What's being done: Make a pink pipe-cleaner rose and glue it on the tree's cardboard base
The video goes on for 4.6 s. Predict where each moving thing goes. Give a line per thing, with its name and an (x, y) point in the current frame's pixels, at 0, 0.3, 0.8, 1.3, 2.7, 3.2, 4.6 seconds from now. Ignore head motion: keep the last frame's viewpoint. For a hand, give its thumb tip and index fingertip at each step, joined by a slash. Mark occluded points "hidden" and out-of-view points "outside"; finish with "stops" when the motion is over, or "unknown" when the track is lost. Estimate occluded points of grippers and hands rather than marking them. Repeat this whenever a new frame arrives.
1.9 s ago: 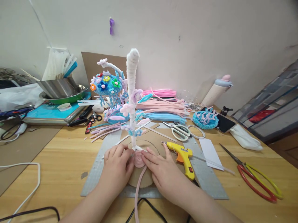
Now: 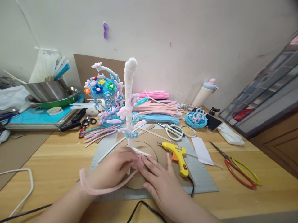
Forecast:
yellow hot glue gun: (177, 153) (177, 153) (177, 150) (190, 149) (164, 169) (167, 166) (173, 145)
left hand: (135, 161)/(143, 165) (133, 165)/(148, 165) (131, 179)/(147, 162) (135, 170)/(147, 162) (135, 163)/(143, 164) stops
right hand: (145, 182)/(135, 165) (163, 165)/(155, 159) (176, 155)/(184, 163) (192, 149)/(186, 153) (161, 176)/(157, 173) (163, 171)/(160, 170) (173, 148)/(168, 150)

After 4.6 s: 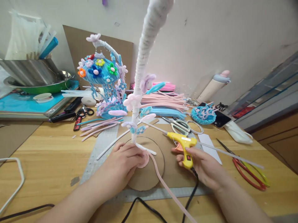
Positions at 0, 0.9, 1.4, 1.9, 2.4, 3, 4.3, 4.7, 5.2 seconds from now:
left hand: (138, 162)/(151, 164) (140, 163)/(150, 162) (138, 162)/(149, 160) (140, 160)/(148, 162) (134, 184)/(152, 164) (137, 179)/(145, 180) (138, 185)/(141, 192) (138, 193)/(144, 196) (131, 180)/(133, 183)
right hand: (184, 147)/(176, 148) (162, 178)/(154, 180) (161, 178)/(153, 181) (158, 178)/(152, 181) (151, 182)/(146, 182) (161, 165)/(153, 167) (148, 160)/(141, 151) (147, 165)/(141, 153) (146, 168)/(141, 155)

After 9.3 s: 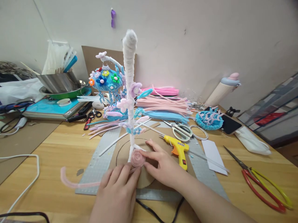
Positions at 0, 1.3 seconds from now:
left hand: (129, 182)/(142, 167) outside/(189, 189)

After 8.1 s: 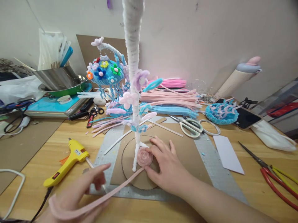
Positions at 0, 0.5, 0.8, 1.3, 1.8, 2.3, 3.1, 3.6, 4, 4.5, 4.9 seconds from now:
coiled pink pipe cleaner: (144, 158) (144, 158) (144, 159) (144, 159) (145, 158) (145, 158) (145, 158) (145, 158) (141, 161) (143, 159) (139, 164)

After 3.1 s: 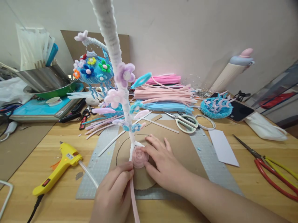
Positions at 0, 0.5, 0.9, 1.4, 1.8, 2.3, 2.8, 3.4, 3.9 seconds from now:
coiled pink pipe cleaner: (140, 158) (139, 158) (136, 161) (138, 160) (134, 165) (137, 160) (134, 162) (133, 162) (136, 161)
left hand: (129, 177)/(135, 177) (128, 177)/(135, 176) (128, 178)/(135, 176) (129, 176)/(136, 176) (129, 177)/(135, 175) (130, 177)/(135, 177) (128, 177)/(135, 177) (127, 163)/(129, 166) (104, 165)/(100, 167)
right hand: (149, 163)/(139, 152) (151, 159)/(140, 147) (143, 182)/(131, 158) (148, 172)/(135, 153) (143, 193)/(131, 161) (145, 175)/(134, 158) (142, 177)/(128, 166) (141, 177)/(129, 170) (142, 178)/(128, 171)

